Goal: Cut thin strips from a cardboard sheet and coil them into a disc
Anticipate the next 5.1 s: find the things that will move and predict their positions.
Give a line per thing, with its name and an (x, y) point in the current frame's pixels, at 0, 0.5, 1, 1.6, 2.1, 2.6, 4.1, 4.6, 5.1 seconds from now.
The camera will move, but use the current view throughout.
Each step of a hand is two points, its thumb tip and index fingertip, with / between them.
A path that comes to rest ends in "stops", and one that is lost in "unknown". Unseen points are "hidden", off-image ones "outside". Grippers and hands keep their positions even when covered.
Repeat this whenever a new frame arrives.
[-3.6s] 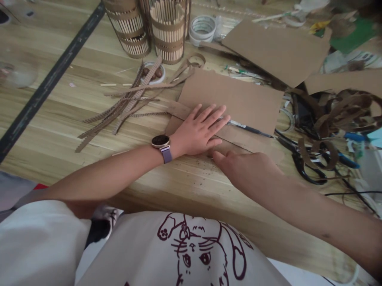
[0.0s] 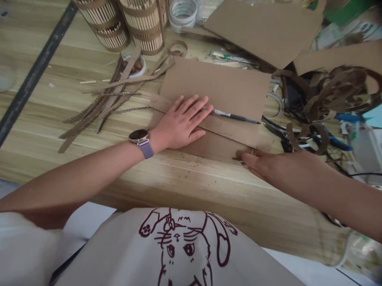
yellow and black utility knife: hidden hidden hidden (209, 153) (203, 152) (202, 151) hidden (263, 162) (204, 151)

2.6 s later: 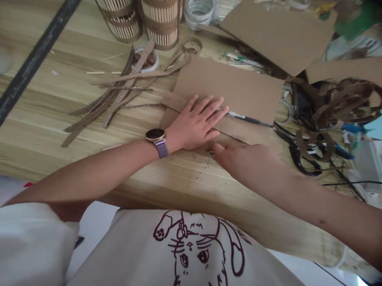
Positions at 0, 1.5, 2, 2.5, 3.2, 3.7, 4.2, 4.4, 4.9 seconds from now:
yellow and black utility knife: (212, 152) hidden (271, 166) (214, 152) (221, 154) (251, 165) (264, 168) (270, 170) (210, 153)
brown cardboard sheet: (226, 106) (226, 106) (226, 106) (226, 106) (226, 106) (226, 106) (226, 106) (234, 113) (236, 113)
wide cardboard strip: (223, 125) (223, 125) (223, 125) (223, 125) (223, 125) (223, 125) (223, 125) (237, 132) (236, 133)

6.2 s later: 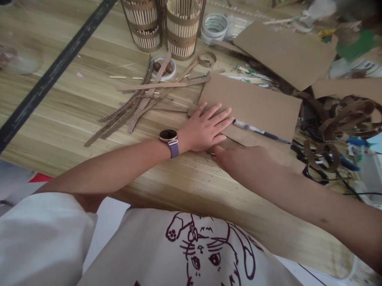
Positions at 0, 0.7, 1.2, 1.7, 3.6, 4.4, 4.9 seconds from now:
yellow and black utility knife: (213, 154) (216, 157) (225, 161) (244, 167) (249, 168) (261, 173) (245, 176)
brown cardboard sheet: (246, 121) (246, 121) (246, 121) (246, 121) (246, 121) (243, 127) (242, 133)
wide cardboard strip: (246, 139) (246, 139) (246, 139) (246, 139) (246, 139) (246, 139) (249, 146)
left hand: (224, 137)/(233, 119) (221, 138)/(233, 120) (222, 138)/(233, 120) (221, 137)/(233, 119) (225, 135)/(233, 118) (204, 107)/(207, 96) (222, 152)/(231, 130)
right hand: (228, 158)/(222, 157) (240, 162)/(226, 162) (246, 166)/(235, 167) (253, 171)/(252, 171) (251, 170)/(251, 169) (259, 174)/(260, 170) (242, 177)/(244, 172)

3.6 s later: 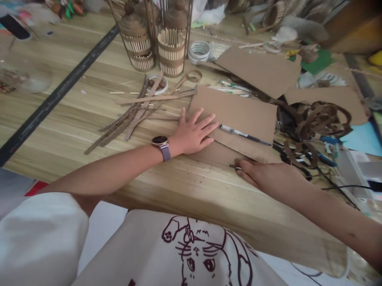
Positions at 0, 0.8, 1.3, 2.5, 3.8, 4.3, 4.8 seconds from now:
yellow and black utility knife: (238, 168) (250, 173) (234, 176) (199, 166) (199, 169) (220, 172) (198, 167)
brown cardboard sheet: (230, 127) (228, 131) (227, 135) stops
wide cardboard strip: (230, 141) (230, 141) (234, 148) (235, 141) stops
left hand: (213, 139)/(219, 124) (193, 115)/(195, 105) (211, 154)/(218, 134) (212, 146)/(220, 130) stops
right hand: (239, 170)/(241, 170) (247, 174)/(250, 171) (231, 177)/(233, 173) (203, 166)/(209, 167) (225, 168)/(211, 172) (239, 172)/(223, 174) (204, 166)/(209, 169)

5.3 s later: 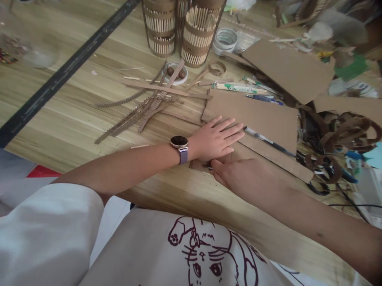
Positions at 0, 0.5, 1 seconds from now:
yellow and black utility knife: (211, 169) (222, 171) (235, 174)

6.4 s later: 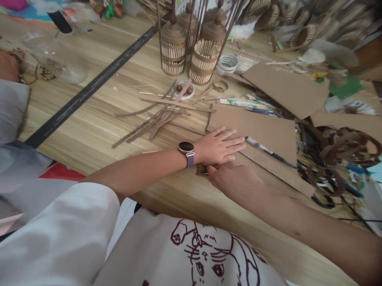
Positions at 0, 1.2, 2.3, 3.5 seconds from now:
yellow and black utility knife: (207, 173) (276, 139) (276, 139) hidden
left hand: (233, 157)/(245, 146) (199, 163)/(201, 153) (184, 158)/(186, 166) (231, 138)/(237, 131)
right hand: (231, 176)/(219, 176) (312, 186)/(306, 192) (213, 176)/(205, 173) unknown

